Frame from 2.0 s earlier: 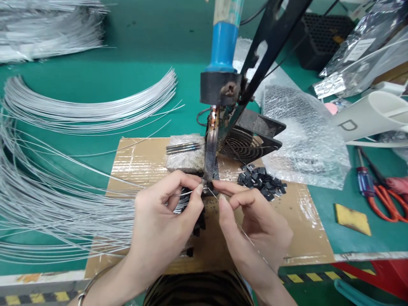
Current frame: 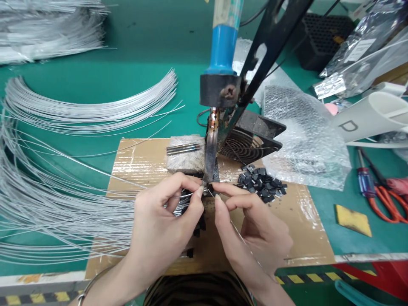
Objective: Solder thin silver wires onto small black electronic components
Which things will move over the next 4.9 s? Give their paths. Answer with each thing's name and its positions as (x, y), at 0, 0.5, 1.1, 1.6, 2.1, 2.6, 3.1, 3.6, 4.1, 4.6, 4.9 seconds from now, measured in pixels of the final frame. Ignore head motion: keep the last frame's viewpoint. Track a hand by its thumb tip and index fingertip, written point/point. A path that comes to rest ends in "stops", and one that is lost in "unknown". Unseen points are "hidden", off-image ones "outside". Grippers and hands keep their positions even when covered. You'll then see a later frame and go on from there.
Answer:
thin solder wire: (239, 234) (239, 235) (238, 234) (239, 235) (298, 205) (287, 219) hidden hidden hidden hidden hidden
pair of thin silver wires: (88, 167) (86, 168) (83, 168) (82, 168) (82, 177) (71, 179) (79, 158) (79, 158) (92, 156) (43, 228) (16, 223)
small black component: (208, 189) (209, 189) (209, 190) (209, 191) (200, 199) (188, 198) hidden hidden hidden hidden hidden
left hand: (197, 190)/(204, 197) (198, 193)/(204, 197) (197, 193)/(205, 199) (196, 193)/(204, 199) (186, 201)/(189, 209) (174, 205)/(178, 206) (158, 194)/(161, 188) (159, 128)/(153, 133) (109, 136)/(107, 139) (64, 188)/(30, 228) (32, 217)/(13, 255)
right hand: (218, 205)/(220, 213) (218, 204)/(220, 212) (217, 203)/(218, 209) (216, 205)/(219, 212) (331, 200)/(280, 185) (301, 205)/(259, 194) (288, 203)/(258, 198) (279, 199)/(254, 197) (266, 204)/(250, 204) (175, 262)/(177, 238) (170, 262)/(167, 256)

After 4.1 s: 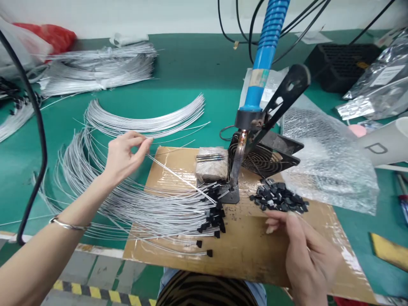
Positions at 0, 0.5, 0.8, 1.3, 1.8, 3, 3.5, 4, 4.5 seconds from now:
thin solder wire: hidden hidden hidden hidden hidden hidden (259, 263) (259, 250) (268, 233)
pair of thin silver wires: (148, 156) (119, 200) (111, 193) (103, 179) (123, 203) hidden hidden hidden hidden
bundle of silver wires with black components: (131, 207) (131, 207) (131, 207) (124, 211) (124, 214) (115, 218) (117, 216) (116, 212) (124, 212)
left hand: (154, 142)/(151, 144) (127, 177)/(104, 202) (113, 193)/(94, 218) (81, 162)/(66, 177) (104, 177)/(100, 170) (187, 244)/(185, 212) (195, 244)/(192, 206) (193, 249)/(193, 212) (192, 243)/(196, 207)
right hand: (286, 213)/(269, 213) (201, 249)/(205, 228) (197, 249)/(194, 244) (213, 239)/(204, 231) (209, 236)/(201, 230) (226, 253)/(235, 206) (244, 227)/(234, 207) (234, 211)/(226, 210) (239, 194)/(238, 186)

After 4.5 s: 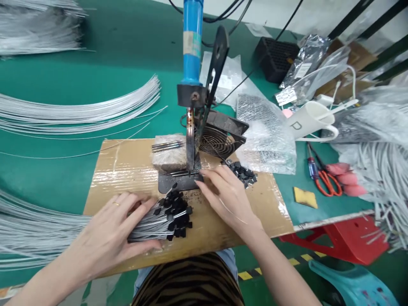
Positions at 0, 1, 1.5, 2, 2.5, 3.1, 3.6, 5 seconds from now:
thin solder wire: (226, 208) hidden hidden (252, 229) (218, 232) (219, 223) (229, 212) (222, 213)
bundle of silver wires with black components: (51, 233) (37, 235) stops
pair of thin silver wires: hidden (72, 138) (58, 144) (54, 177) (58, 195) (69, 189) (70, 190) (72, 187)
left hand: (159, 239)/(159, 202) (159, 116)/(154, 105) (140, 109)/(144, 114) (156, 218)/(157, 229) (173, 221)/(164, 238) (184, 207)/(181, 221) (179, 202)/(178, 210) (184, 198)/(181, 209)
right hand: (201, 180)/(200, 172) (245, 193)/(229, 191) (245, 193)/(230, 193) (234, 209)/(223, 216) (185, 224)/(191, 236) (200, 207)/(191, 215) (236, 202)/(210, 219) (205, 196)/(191, 201)

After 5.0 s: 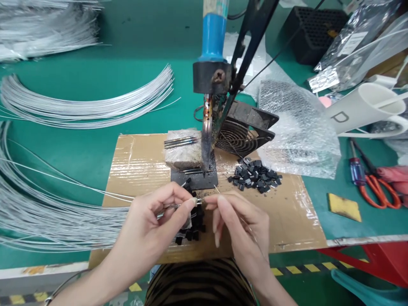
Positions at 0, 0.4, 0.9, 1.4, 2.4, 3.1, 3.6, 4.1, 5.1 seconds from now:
thin solder wire: (241, 223) (237, 216) (237, 215) (237, 216) (234, 217) (237, 215) (237, 215) (234, 221) (267, 206)
right hand: (220, 201)/(204, 205) (205, 204)/(198, 202) (205, 204)/(201, 213) (207, 203)/(201, 211) (204, 202)/(197, 207) (204, 203)/(204, 217) (207, 202)/(202, 209) (208, 204)/(199, 205) (237, 192)/(237, 187)

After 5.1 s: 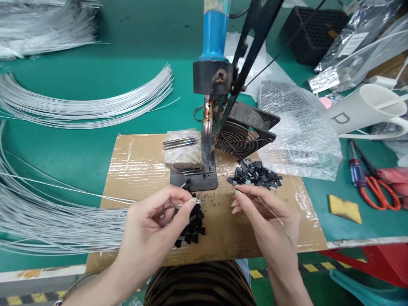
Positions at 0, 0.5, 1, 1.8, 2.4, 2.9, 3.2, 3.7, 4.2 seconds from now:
thin solder wire: (268, 208) (254, 209) (255, 211) (247, 217) (249, 225) (242, 219) (242, 216) (244, 212) (245, 212)
pair of thin silver wires: (81, 191) (83, 189) (85, 188) (93, 182) (92, 178) (90, 174) (89, 171) (90, 168) (89, 167)
small black component: (235, 195) (221, 196) (220, 199) (205, 205) (207, 194) (203, 180) (205, 180) stops
left hand: (191, 202)/(192, 208) (191, 201)/(193, 206) (192, 201)/(192, 209) (199, 205)/(200, 214) (197, 195)/(198, 201) (195, 187)/(196, 192) (196, 183)/(198, 188) stops
right hand: (237, 194)/(237, 189) (223, 196)/(221, 190) (222, 193)/(223, 196) (208, 197)/(208, 203) (239, 200)/(230, 186) (218, 198)/(225, 210) (217, 193)/(225, 206) (218, 189)/(226, 204) (220, 189)/(225, 202)

